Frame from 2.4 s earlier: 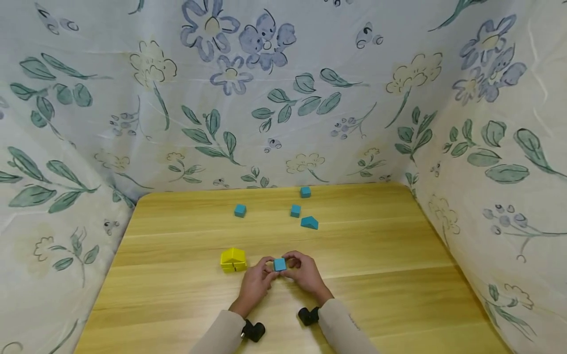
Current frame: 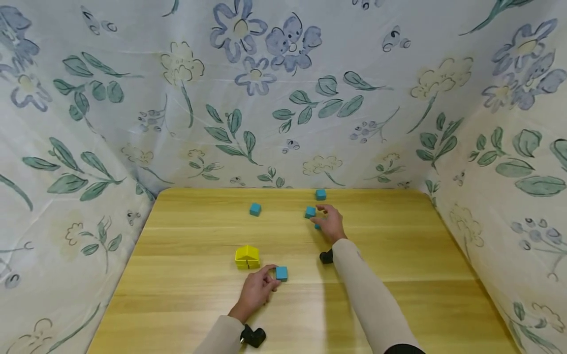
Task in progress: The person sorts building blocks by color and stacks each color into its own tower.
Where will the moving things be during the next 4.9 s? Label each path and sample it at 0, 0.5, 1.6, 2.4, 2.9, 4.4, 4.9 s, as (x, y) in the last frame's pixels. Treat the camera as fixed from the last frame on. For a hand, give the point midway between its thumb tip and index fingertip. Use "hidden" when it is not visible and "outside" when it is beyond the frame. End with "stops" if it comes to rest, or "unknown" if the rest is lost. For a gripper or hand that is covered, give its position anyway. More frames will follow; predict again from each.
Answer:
blue cube block: (310, 212) (310, 212) (308, 211) (299, 265) (296, 270) stops
right hand: (318, 213) (316, 214) (315, 212) (304, 268) (301, 273) (298, 275) (308, 267)

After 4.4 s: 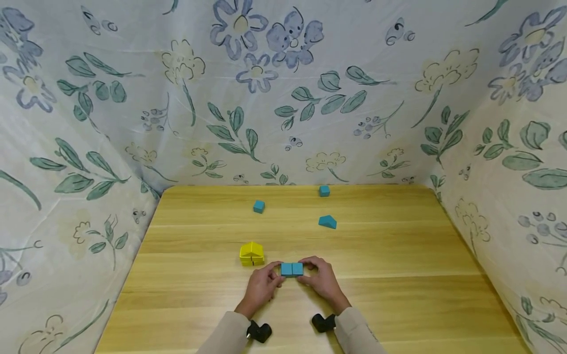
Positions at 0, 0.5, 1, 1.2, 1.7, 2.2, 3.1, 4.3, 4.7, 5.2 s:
blue cube block: (259, 206) (259, 206) (259, 206) (259, 206) (258, 206) (259, 205) (271, 219) (289, 258) (288, 264) (288, 265)
right hand: (302, 272) (312, 263) (289, 216) (275, 207) (264, 206) (266, 207) (277, 220) (294, 259) (292, 266) (292, 270)

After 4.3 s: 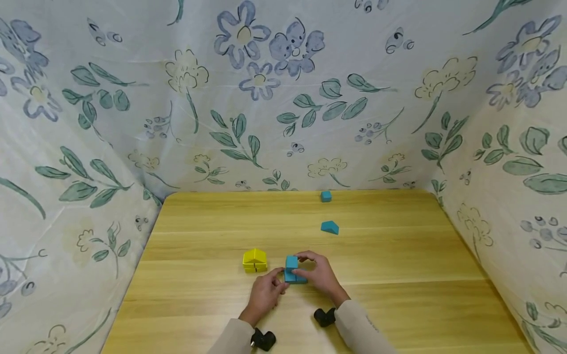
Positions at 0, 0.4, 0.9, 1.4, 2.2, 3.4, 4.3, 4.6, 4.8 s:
right hand: (297, 264) (296, 271) (295, 276) (295, 276) (296, 277) (339, 218) (332, 197) stops

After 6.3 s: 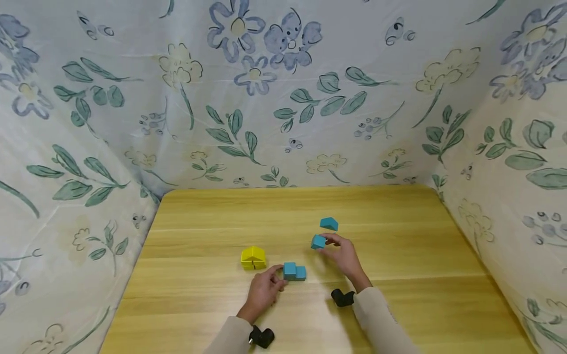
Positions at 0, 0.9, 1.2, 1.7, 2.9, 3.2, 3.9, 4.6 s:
blue cube block: (318, 242) (305, 265) stops
right hand: (322, 243) (308, 266) (308, 267) (307, 268) (321, 261) (343, 240) (337, 223) (336, 224)

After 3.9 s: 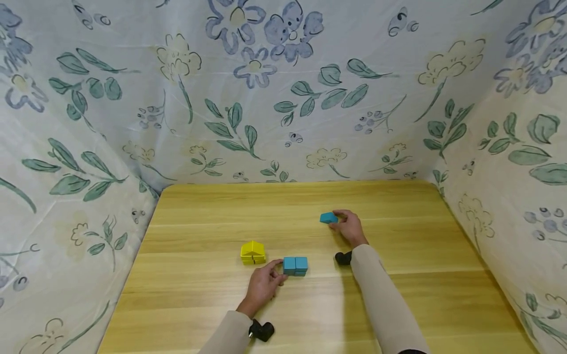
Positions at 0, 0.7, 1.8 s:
blue roof-shaped block: (329, 217) (328, 219) (304, 245)
right hand: (337, 218) (336, 220) (310, 248)

